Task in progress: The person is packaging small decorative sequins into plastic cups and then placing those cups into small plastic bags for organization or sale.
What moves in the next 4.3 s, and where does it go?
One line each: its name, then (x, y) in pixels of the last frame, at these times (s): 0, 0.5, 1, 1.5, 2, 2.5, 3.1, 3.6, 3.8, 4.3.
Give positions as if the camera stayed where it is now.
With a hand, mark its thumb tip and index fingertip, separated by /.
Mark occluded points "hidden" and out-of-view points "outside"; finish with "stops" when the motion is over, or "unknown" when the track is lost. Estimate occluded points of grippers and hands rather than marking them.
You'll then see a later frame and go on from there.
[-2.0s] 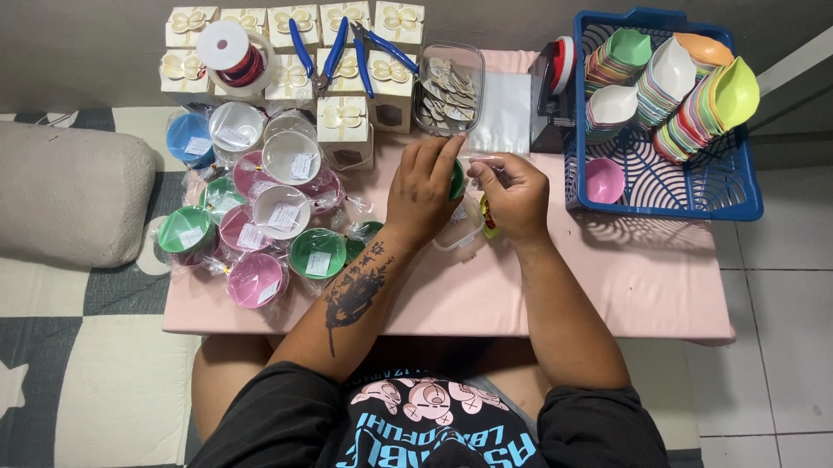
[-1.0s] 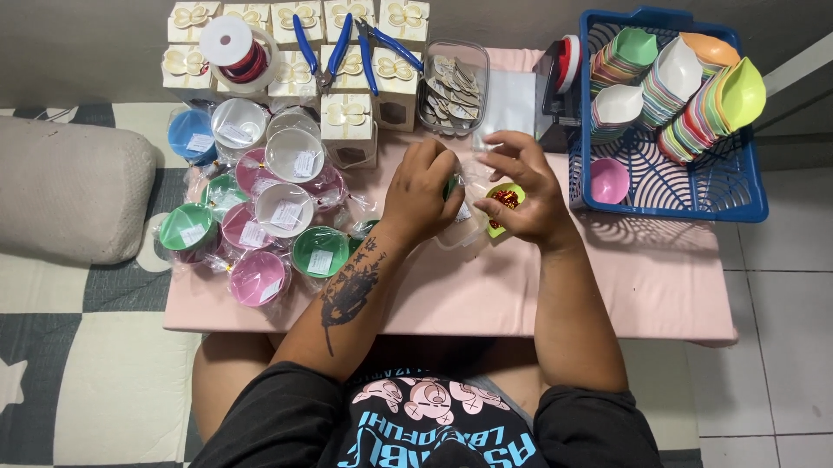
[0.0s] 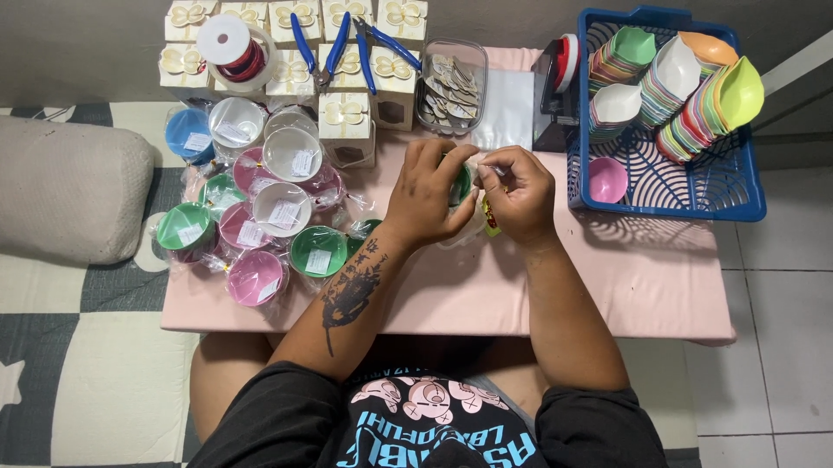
green cup in clear plastic bag: (461, 183) (461, 180) (457, 182) (456, 176) (461, 179) (465, 176) (463, 173) (463, 165) (468, 176) (461, 170)
left hand: (474, 194)/(475, 150) (470, 187)/(467, 157) (468, 177)/(463, 162) (456, 170)/(455, 163) (467, 175)/(467, 160) (469, 167)/(470, 159) (473, 180)/(475, 145) (477, 179)/(487, 153) (484, 191)/(476, 136) (473, 174)/(488, 158)
right hand: (483, 165)/(481, 166) (474, 168)/(481, 167) (469, 169)/(469, 167) (466, 171)/(469, 174) (474, 165)/(473, 167) (480, 166)/(478, 163) (491, 164)/(492, 163) stops

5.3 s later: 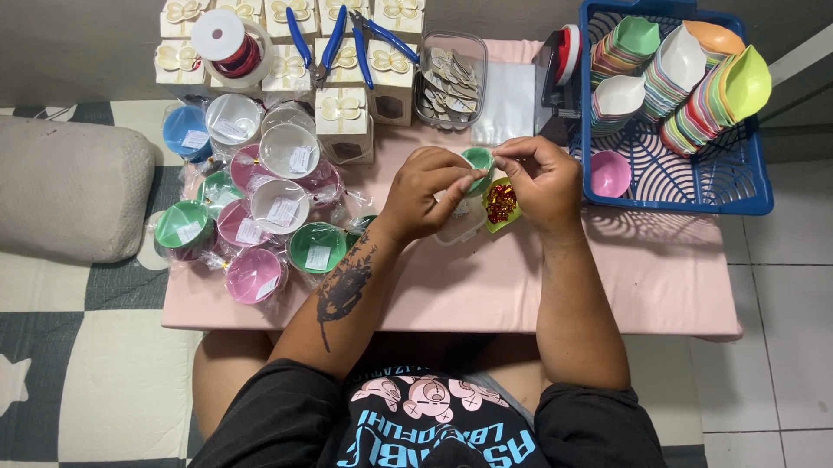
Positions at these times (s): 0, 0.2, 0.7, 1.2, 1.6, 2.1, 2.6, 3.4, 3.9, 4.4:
green cup in clear plastic bag: (475, 168) (459, 191) (457, 203) (457, 202) (453, 195) (453, 195) (454, 194) (460, 201) stops
gold twist tie: hidden hidden hidden hidden hidden hidden (494, 194) (481, 177) stops
left hand: (473, 180)/(477, 179) (477, 180)/(473, 171) (478, 196)/(475, 180) (475, 189)/(475, 184) (469, 175)/(470, 172) (467, 170)/(467, 170) (469, 172)/(467, 170) (477, 182)/(476, 181) stops
right hand: (496, 155)/(500, 154) (485, 173)/(489, 171) (477, 180)/(479, 182) (475, 170)/(482, 163) (515, 150)/(513, 147) (502, 210)/(492, 199) (500, 196)/(496, 189) (482, 176)/(490, 171) (477, 189)/(486, 184) (483, 187)/(485, 180)

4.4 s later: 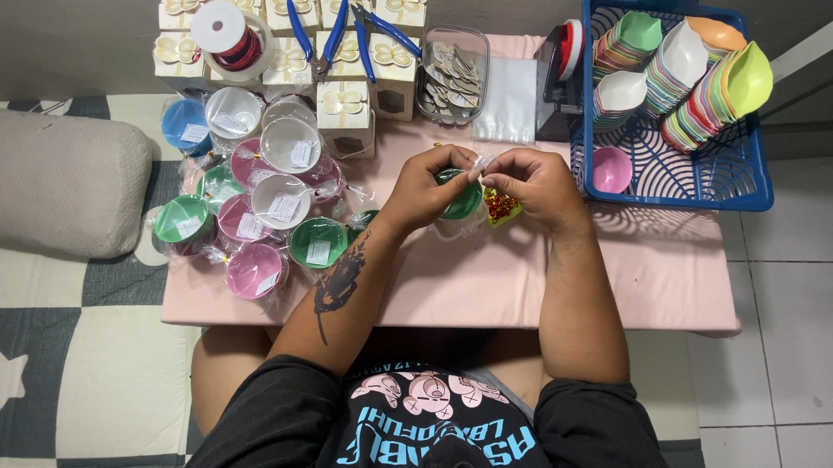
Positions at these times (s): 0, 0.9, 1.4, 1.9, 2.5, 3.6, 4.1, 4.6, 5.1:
gold twist tie: (479, 175) (474, 164) (473, 157) (472, 154) (475, 163) (481, 167) (479, 161) (475, 159) (476, 155)
left hand: (475, 178)/(471, 179) (469, 170)/(463, 170) (468, 158)/(473, 154) (466, 157)/(475, 153) (469, 162)/(475, 166) (473, 169)/(479, 168) (471, 161)/(475, 161) stops
right hand: (485, 182)/(487, 174) (480, 164)/(485, 160) (481, 157)/(482, 160) (478, 153)/(485, 157) (479, 170)/(488, 133) (493, 174)/(488, 166) (487, 161)/(486, 154) (478, 168)/(480, 160) (476, 162)/(483, 163)

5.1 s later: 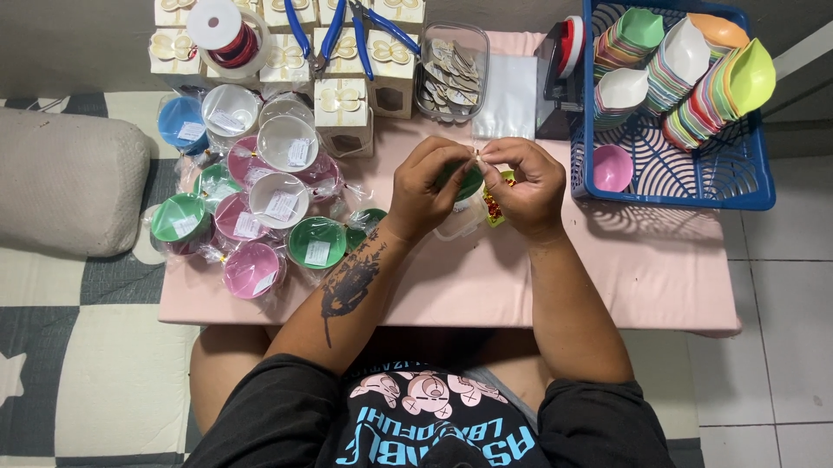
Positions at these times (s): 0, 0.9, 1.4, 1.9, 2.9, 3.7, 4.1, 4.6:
green cup in clear plastic bag: (462, 179) (475, 180) (474, 181) (476, 181) (467, 190) (458, 201) stops
gold twist tie: (478, 153) (484, 149) (484, 149) (485, 147) (479, 155) (483, 174) stops
left hand: (471, 162)/(473, 156) (476, 164)/(481, 158) (473, 162)/(482, 154) (473, 158)/(481, 152) (473, 162)/(476, 154) (476, 174)/(481, 172) stops
right hand: (478, 161)/(485, 161) (489, 154)/(495, 154) (489, 152)/(496, 153) (489, 151)/(495, 152) (484, 155)/(491, 158) (488, 167)/(499, 170) (489, 175)/(499, 171) (485, 187)/(497, 166)

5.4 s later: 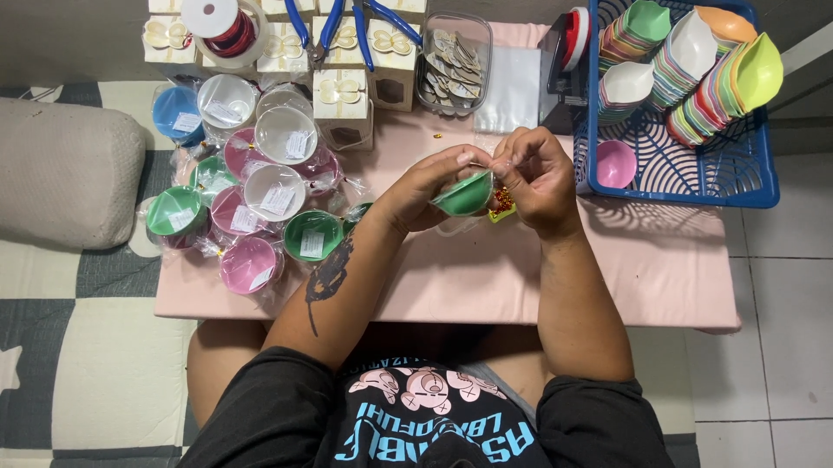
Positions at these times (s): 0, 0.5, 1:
green cup in clear plastic bag: (465, 194) (480, 173) (486, 180)
gold twist tie: (493, 166) (503, 144) hidden
left hand: (466, 158)/(489, 158) (498, 195)/(497, 137) (492, 192)/(491, 153)
right hand: (495, 163)/(516, 164) (507, 146)/(523, 145) (539, 139)/(533, 112)

